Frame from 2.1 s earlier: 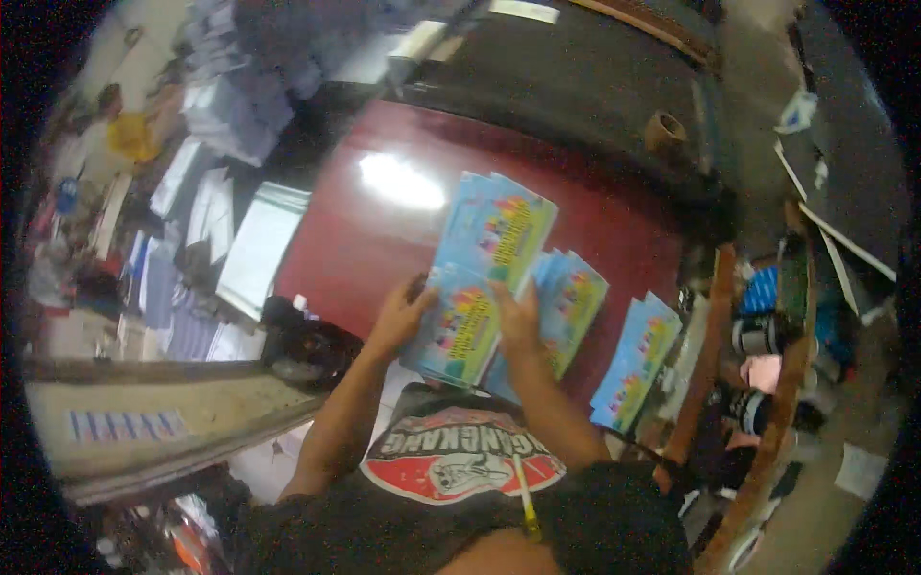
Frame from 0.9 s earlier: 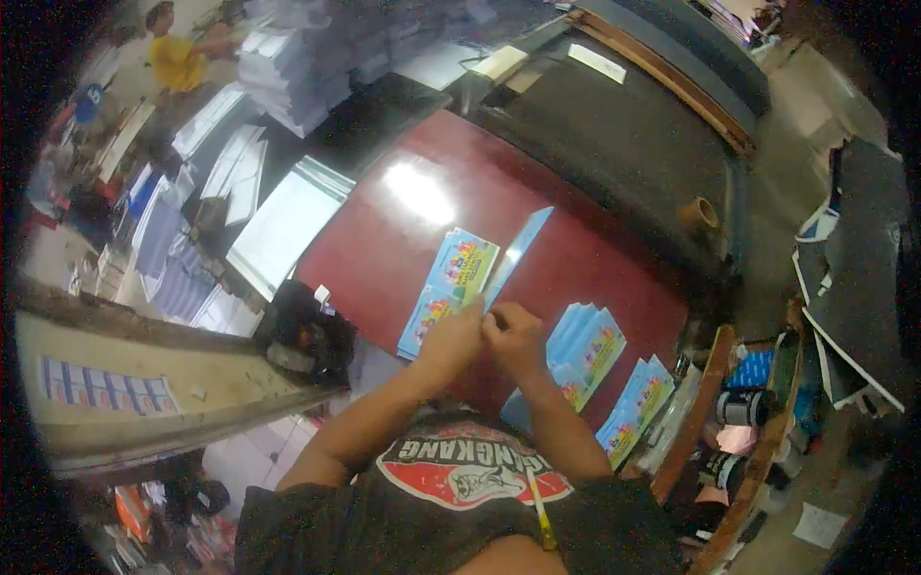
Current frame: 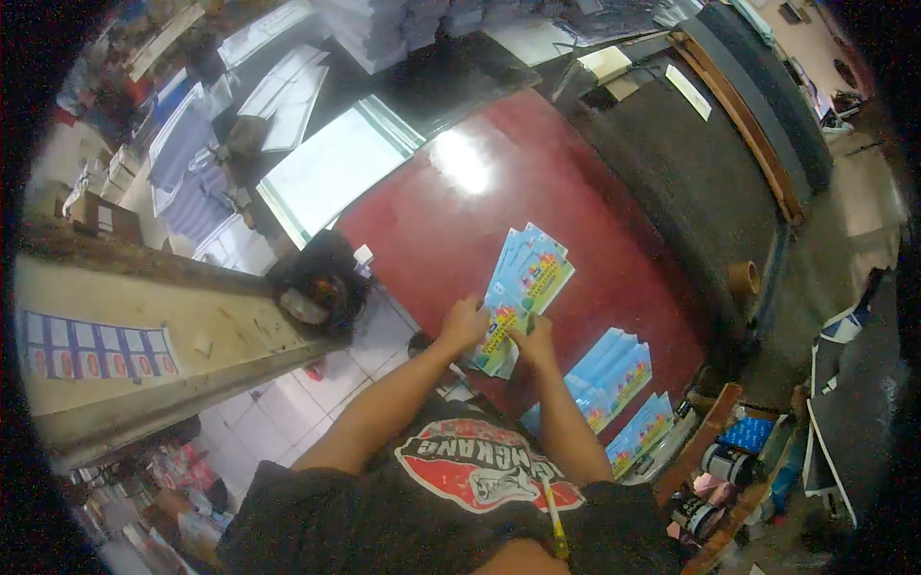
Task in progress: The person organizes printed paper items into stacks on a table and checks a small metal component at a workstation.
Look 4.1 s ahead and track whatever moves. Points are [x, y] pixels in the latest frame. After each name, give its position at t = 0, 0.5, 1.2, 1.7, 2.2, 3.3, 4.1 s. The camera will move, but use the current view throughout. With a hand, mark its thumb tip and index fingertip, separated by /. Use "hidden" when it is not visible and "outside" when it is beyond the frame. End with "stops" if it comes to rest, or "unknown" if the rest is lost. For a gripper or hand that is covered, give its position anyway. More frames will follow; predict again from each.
bunch of blue illustrated booklets: [518, 295] [536, 301] [605, 326] [661, 412] [661, 428] [641, 447] [621, 437]
thin stack of blue illustrated booklets: [639, 437] [639, 437] [639, 437] [639, 437] [639, 437] [639, 437] [617, 437]
left hand: [487, 313]/[481, 301] [515, 326]/[512, 305] [556, 352]/[552, 333] [625, 429]/[625, 421] [644, 451]/[645, 447] [574, 398]/[593, 370] [610, 433]/[599, 420]
right hand: [505, 328]/[529, 312] [530, 318]/[532, 309] [601, 350]/[606, 324] [645, 429]/[652, 411] [653, 446]/[649, 433] [630, 458]/[638, 450] [615, 446]/[623, 446]

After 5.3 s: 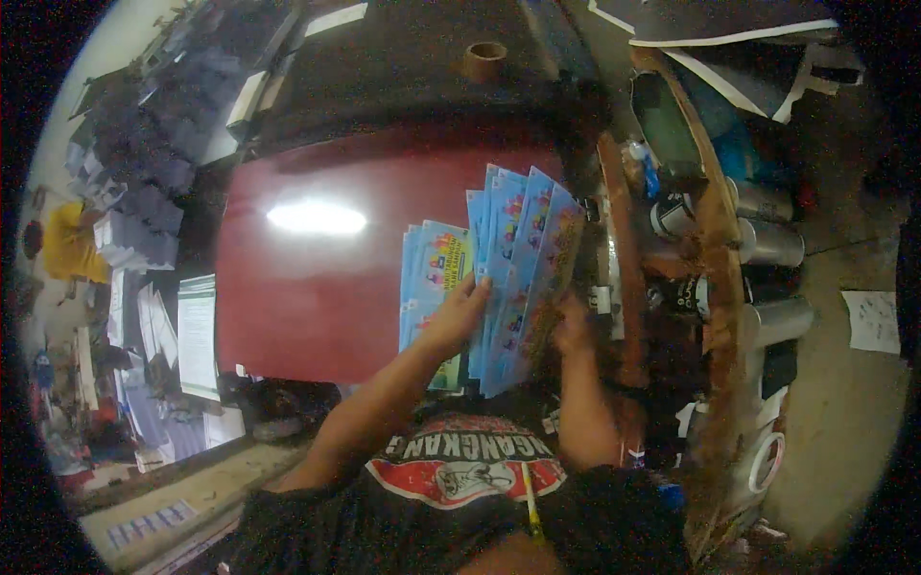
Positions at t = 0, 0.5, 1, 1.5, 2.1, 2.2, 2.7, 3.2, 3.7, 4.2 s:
bunch of blue illustrated booklets: [511, 273] [450, 279] [442, 275] [323, 276] [427, 279] [426, 293] hidden hidden hidden hidden
thick stack of blue illustrated booklets: [432, 295] [432, 295] [432, 295] [432, 295] [463, 294] [431, 303] [436, 296] [437, 298] [419, 301] [403, 298]
thin stack of blue illustrated booklets: [544, 285] [465, 289] [493, 290] [546, 313] stops
left hand: [490, 279]/[494, 276] [437, 292]/[436, 274] [410, 284]/[415, 270] [300, 276]/[301, 267] [391, 288]/[395, 279] [406, 293]/[404, 283] [427, 304]/[400, 285] [431, 305]/[431, 301] [421, 306]/[395, 290] [399, 313]/[396, 260]
right hand: [557, 299]/[550, 278] [500, 293]/[495, 278] [520, 304]/[523, 287] [550, 308]/[584, 297] [456, 318]/[456, 305] [453, 304]/[444, 304] [462, 302]/[476, 284] [446, 314]/[453, 299] [437, 321]/[434, 306] [434, 341]/[437, 323]

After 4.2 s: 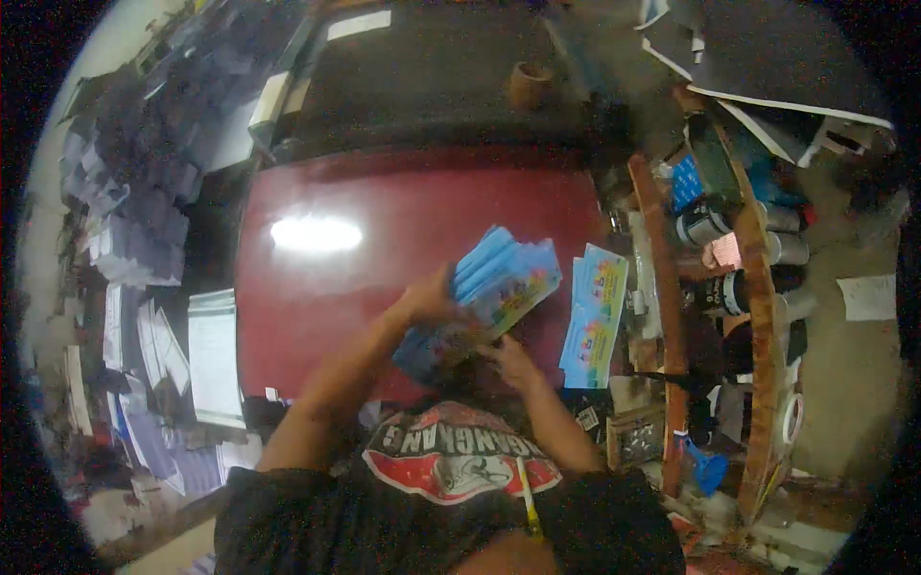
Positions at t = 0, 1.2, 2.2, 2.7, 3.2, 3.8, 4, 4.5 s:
thick stack of blue illustrated booklets: [478, 306] [433, 355] [423, 366] [424, 362] [422, 356] [416, 344] stops
left hand: [475, 321]/[464, 268] [344, 346]/[376, 339] [379, 336]/[378, 328] [373, 333]/[377, 328] [347, 348]/[376, 338] [340, 336]/[373, 324] stops
right hand: [496, 348]/[495, 331] [539, 313]/[513, 310] [517, 299]/[512, 304] [518, 297]/[511, 301] [545, 313]/[509, 319] [539, 305]/[499, 312] stops

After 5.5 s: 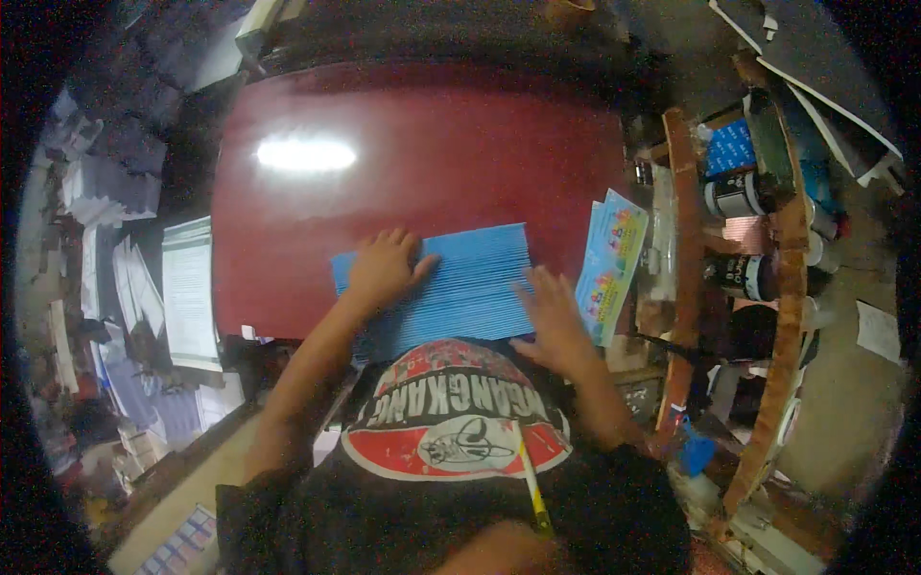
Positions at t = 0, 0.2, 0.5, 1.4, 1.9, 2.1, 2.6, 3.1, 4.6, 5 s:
thick stack of blue illustrated booklets: [439, 290] [438, 287] [440, 288] [409, 245] [436, 250] [412, 251] [418, 250] [388, 267] [377, 265] [375, 263]
thin stack of blue illustrated booklets: [610, 267] [610, 267] [610, 267] [610, 267] [610, 267] [610, 267] [603, 271] [592, 270] [562, 235] [569, 229]
left hand: [431, 258]/[413, 237] [437, 251]/[418, 226] [443, 278]/[424, 222] [403, 243]/[408, 240] [418, 250]/[418, 244] [414, 266]/[415, 259] [411, 264]/[412, 252] [373, 281]/[354, 258] [355, 292]/[335, 261] [358, 294]/[340, 260]
right hand: [516, 328]/[523, 272] [479, 329]/[459, 291] [473, 321]/[455, 287] [541, 307]/[545, 278] [444, 257]/[445, 256] [455, 249]/[486, 241] [587, 276]/[610, 276] [588, 271]/[606, 262] [573, 264]/[591, 248] [587, 260]/[593, 244]

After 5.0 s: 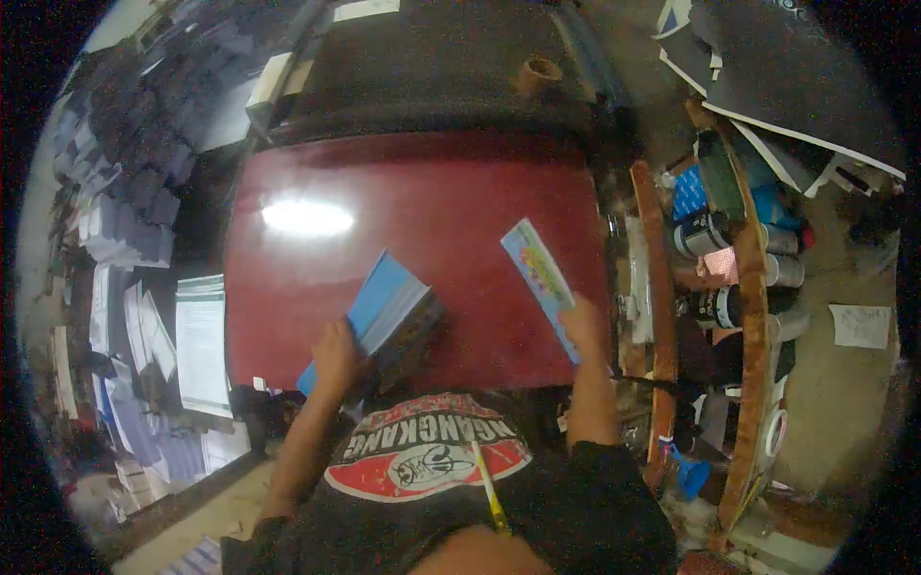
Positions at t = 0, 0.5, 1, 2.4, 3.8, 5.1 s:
thick stack of blue illustrated booklets: [374, 326] [378, 337] [419, 364] [433, 371] [427, 344] [388, 518]
thin stack of blue illustrated booklets: [547, 287] [569, 306] [589, 294] stops
left hand: [360, 354]/[342, 323] [372, 361]/[362, 330] [437, 375]/[430, 330] [387, 403]/[386, 371] [372, 366]/[355, 339] [415, 550]/[406, 537]
right hand: [567, 313]/[571, 298] [550, 309]/[567, 270] [471, 332]/[472, 295] [517, 380]/[496, 332] [493, 337]/[489, 294] [370, 478]/[362, 470]

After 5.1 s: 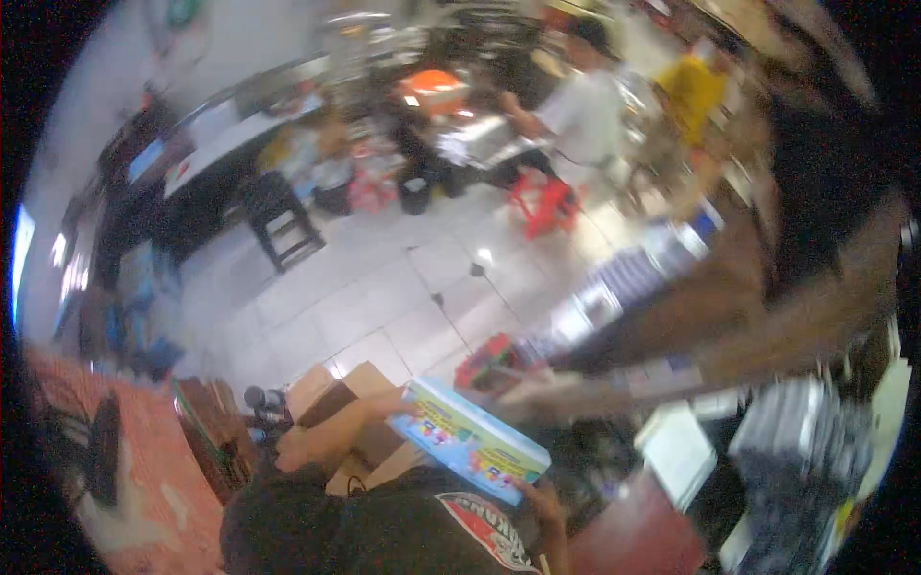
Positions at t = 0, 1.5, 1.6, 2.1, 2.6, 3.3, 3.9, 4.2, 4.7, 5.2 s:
thick stack of blue illustrated booklets: [468, 438] [274, 252] [260, 248] [213, 242] [211, 195] [234, 160] [220, 155] [220, 141] stops
left hand: [422, 417]/[430, 409] [252, 280]/[257, 288] [239, 276]/[246, 284] [204, 266]/[213, 276] [189, 214]/[195, 222] [220, 146]/[227, 151] [232, 129]/[250, 121] [236, 116]/[251, 103] [224, 182]/[237, 172] [234, 256]/[251, 259]
right hand: [513, 482]/[517, 469] [294, 211]/[299, 219] [281, 211]/[285, 217] [230, 203]/[235, 211] [230, 162]/[237, 170] [236, 159]/[240, 166] [190, 173]/[193, 184] [217, 245]/[220, 253] [194, 361]/[198, 380] [226, 348]/[229, 364]

